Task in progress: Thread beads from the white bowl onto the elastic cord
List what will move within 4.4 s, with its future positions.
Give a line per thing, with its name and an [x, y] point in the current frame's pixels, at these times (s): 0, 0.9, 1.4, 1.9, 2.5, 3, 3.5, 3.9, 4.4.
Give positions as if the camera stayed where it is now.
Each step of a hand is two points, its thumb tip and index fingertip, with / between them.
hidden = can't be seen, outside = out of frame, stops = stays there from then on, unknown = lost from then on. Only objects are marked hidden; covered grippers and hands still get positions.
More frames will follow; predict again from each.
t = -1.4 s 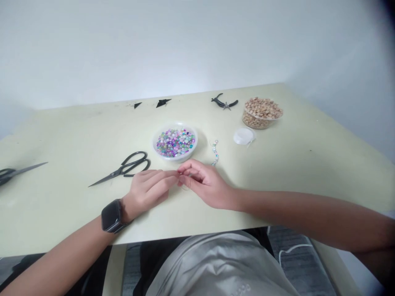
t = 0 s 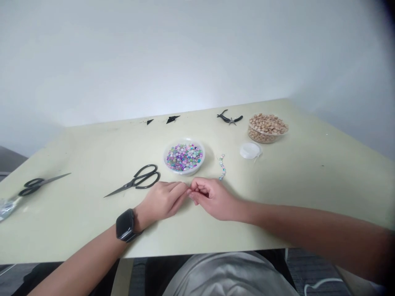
left hand: [186, 191]/[183, 199] [168, 173]/[166, 182] [178, 157]/[181, 158] [174, 156]/[180, 154] [176, 156]/[181, 157] [174, 156]/[179, 158] [170, 156]/[178, 158] stops

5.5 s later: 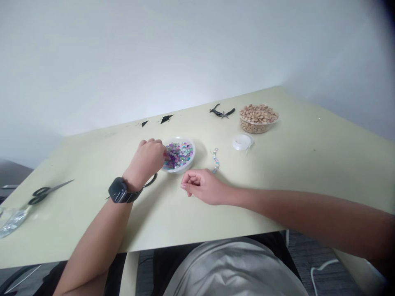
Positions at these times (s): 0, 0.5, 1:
small pale bead: hidden [170, 163] [171, 175]
left hand: [163, 155]/[165, 162] [169, 164]/[170, 163] [173, 179]/[170, 175]

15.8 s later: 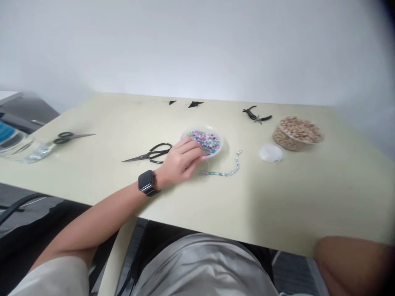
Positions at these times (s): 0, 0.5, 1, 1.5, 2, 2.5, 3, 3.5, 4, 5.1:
beaded elastic cord: [226, 174] [229, 175] [229, 174] [242, 156] [240, 151] [239, 154] [240, 157] [240, 156] [240, 154] [216, 159]
left hand: [203, 158]/[204, 161] [202, 156]/[204, 160] [204, 158]/[207, 159] [204, 165]/[209, 163] [201, 156]/[205, 155] [189, 146]/[199, 144] [196, 146]/[207, 144] [203, 148]/[207, 151] [206, 145]/[212, 144] [209, 150]/[211, 149]

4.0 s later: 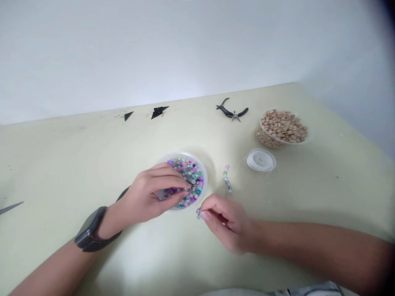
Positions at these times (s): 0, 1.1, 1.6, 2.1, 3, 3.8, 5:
beaded elastic cord: [230, 191] [204, 220] [204, 221] [223, 198] stops
small translucent bead: [192, 188] [194, 205] hidden hidden hidden hidden hidden
left hand: [185, 192]/[192, 190] [191, 206]/[193, 209] [187, 203]/[189, 204] [178, 195]/[201, 185] [166, 193]/[172, 207] [169, 199]/[164, 211] [164, 198]/[185, 190]
right hand: [205, 215]/[207, 220] [207, 221]/[213, 231] [207, 222]/[213, 232] [204, 222]/[211, 231] stops

